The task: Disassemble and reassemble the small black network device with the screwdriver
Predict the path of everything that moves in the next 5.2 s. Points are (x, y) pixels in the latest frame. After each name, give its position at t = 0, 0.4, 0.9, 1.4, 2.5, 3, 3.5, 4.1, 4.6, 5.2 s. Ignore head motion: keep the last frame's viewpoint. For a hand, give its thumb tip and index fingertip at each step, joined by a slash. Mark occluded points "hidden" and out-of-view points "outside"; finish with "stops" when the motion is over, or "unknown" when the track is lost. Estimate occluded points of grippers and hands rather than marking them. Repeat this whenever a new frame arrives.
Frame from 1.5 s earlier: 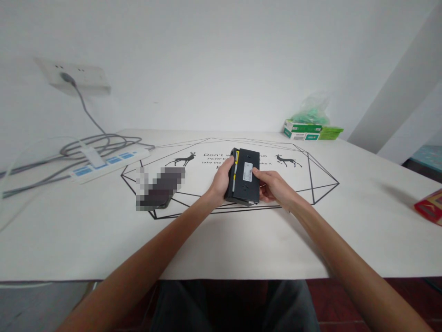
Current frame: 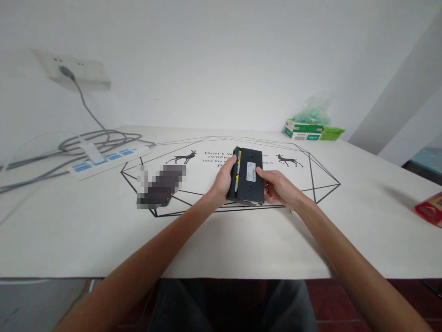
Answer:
small black network device: (248, 175) (249, 174) (248, 174) (248, 174) (248, 175) (246, 175) (246, 175) (247, 171) (241, 171) (221, 187)
left hand: (235, 157)/(253, 161) (234, 154)/(248, 155) (235, 154)/(247, 154) (235, 154)/(247, 155) (238, 153)/(243, 156) (240, 153)/(245, 156) (241, 156)/(245, 162) (239, 149)/(248, 160) (255, 165)/(240, 149) (238, 196)/(241, 173)
right hand: (255, 168)/(261, 186) (257, 167)/(262, 184) (257, 167)/(262, 185) (256, 166)/(262, 184) (255, 168)/(261, 185) (252, 169)/(262, 187) (251, 171)/(261, 191) (247, 173)/(257, 178) (246, 182)/(252, 177) (271, 171)/(274, 171)

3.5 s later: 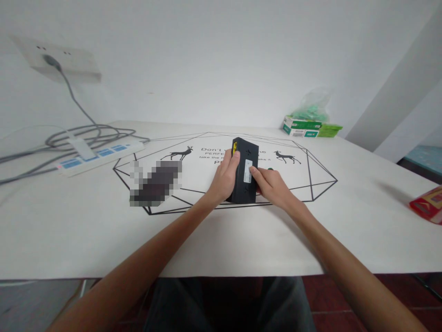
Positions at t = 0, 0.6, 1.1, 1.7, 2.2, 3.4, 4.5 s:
small black network device: (244, 172) (244, 167) (238, 167) (218, 184) (218, 199) (219, 203) (219, 203)
green and black screwdriver: hidden hidden hidden (276, 175) (279, 159) stops
left hand: (238, 152)/(243, 159) (236, 144)/(245, 156) (253, 161)/(237, 144) (235, 193)/(238, 170) (238, 219)/(238, 194) (239, 185)/(237, 178) (245, 180)/(242, 182)
right hand: (248, 167)/(258, 188) (245, 170)/(255, 175) (244, 179)/(250, 174) (268, 168)/(272, 167) (281, 151)/(289, 153) stops

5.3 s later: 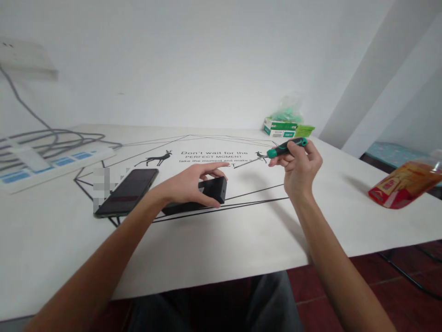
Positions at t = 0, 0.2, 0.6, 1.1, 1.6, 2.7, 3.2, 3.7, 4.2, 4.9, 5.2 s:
green and black screwdriver: (278, 151) (269, 154) (264, 156) (263, 159) stops
tiny black screw: (234, 167) (227, 172) stops
right hand: (289, 141)/(291, 148) (278, 145)/(282, 149) (270, 148)/(276, 151) (268, 149)/(277, 150) (270, 148)/(275, 147) (269, 146)/(273, 147) (267, 150)/(271, 146) (266, 152)/(272, 145) (264, 151)/(271, 152) stops

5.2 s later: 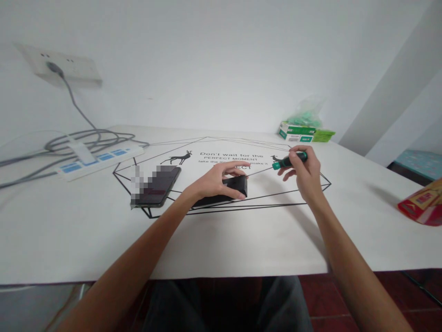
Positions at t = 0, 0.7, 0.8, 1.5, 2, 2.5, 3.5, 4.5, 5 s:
small black network device: (220, 192) (220, 191) (220, 191) (218, 177) (211, 186) (209, 189) (208, 188) (210, 188) (213, 180)
green and black screwdriver: (282, 164) (282, 164) (282, 165) (287, 161) (271, 171) (269, 175) (272, 170) (279, 166) (275, 169)
tiny black screw: hidden hidden hidden (242, 188) (242, 188) (242, 188) (240, 179) (242, 173) (235, 180)
left hand: (245, 200)/(250, 167) (244, 200)/(249, 167) (244, 200)/(250, 167) (238, 178)/(235, 149) (234, 197)/(243, 169) (231, 199)/(241, 174) (242, 184)/(240, 185) (234, 201)/(235, 175) (232, 189)/(235, 163)
right hand: (286, 154)/(291, 154) (283, 157)/(289, 150) (282, 158)/(289, 152) (289, 151)/(295, 154) (269, 164)/(276, 167) (266, 166)/(274, 169) (273, 160)/(279, 165) (281, 156)/(287, 161) (277, 158)/(283, 164)

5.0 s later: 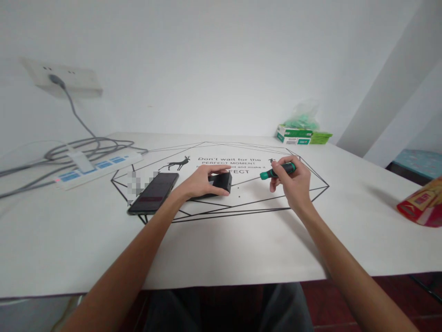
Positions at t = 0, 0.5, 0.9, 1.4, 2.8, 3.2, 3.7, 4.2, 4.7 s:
small black network device: (209, 186) (210, 186) (210, 187) (209, 186) (209, 187) (209, 188) (206, 187) (203, 187) (200, 190)
green and black screwdriver: (270, 173) (267, 175) (265, 174) (264, 174) (264, 176) (263, 177) (262, 179) (260, 180) (258, 186)
tiny black screw: (231, 185) (232, 186) (233, 186) (230, 185) (229, 186) (229, 187) (228, 186) (226, 187) (226, 193)
left hand: (229, 195)/(232, 168) (230, 196)/(232, 169) (230, 196)/(233, 170) (230, 193)/(232, 170) (229, 195)/(232, 171) (228, 196)/(232, 172) (227, 195)/(230, 171) (227, 195)/(229, 171) (225, 200)/(228, 176)
right hand: (272, 162)/(278, 168) (268, 164)/(274, 169) (269, 167)/(274, 167) (270, 167)/(273, 161) (269, 180)/(273, 171) (269, 167)/(270, 170) (260, 180)/(270, 169) (260, 177)/(269, 178) (257, 181)/(266, 186)

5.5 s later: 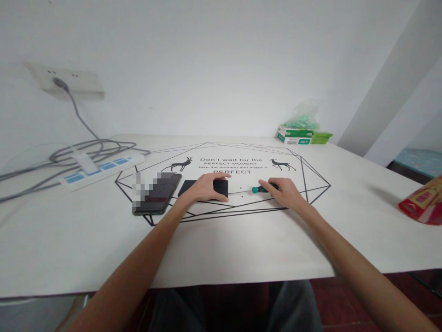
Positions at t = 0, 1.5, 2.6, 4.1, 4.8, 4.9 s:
green and black screwdriver: (261, 189) (261, 188) (261, 190) (273, 192) (278, 182) (277, 182)
tiny black screw: (242, 196) (242, 196) (242, 196) (242, 197) (244, 180) (243, 180)
left hand: (228, 201)/(231, 178) (229, 202)/(232, 178) (228, 202)/(231, 178) (194, 191)/(215, 178) (193, 198)/(218, 180) (195, 200)/(221, 184)
right hand: (259, 184)/(269, 193) (259, 188)/(264, 186) (259, 189)/(270, 194) (267, 187)/(283, 197) (273, 177)/(281, 187) (273, 177)/(281, 187)

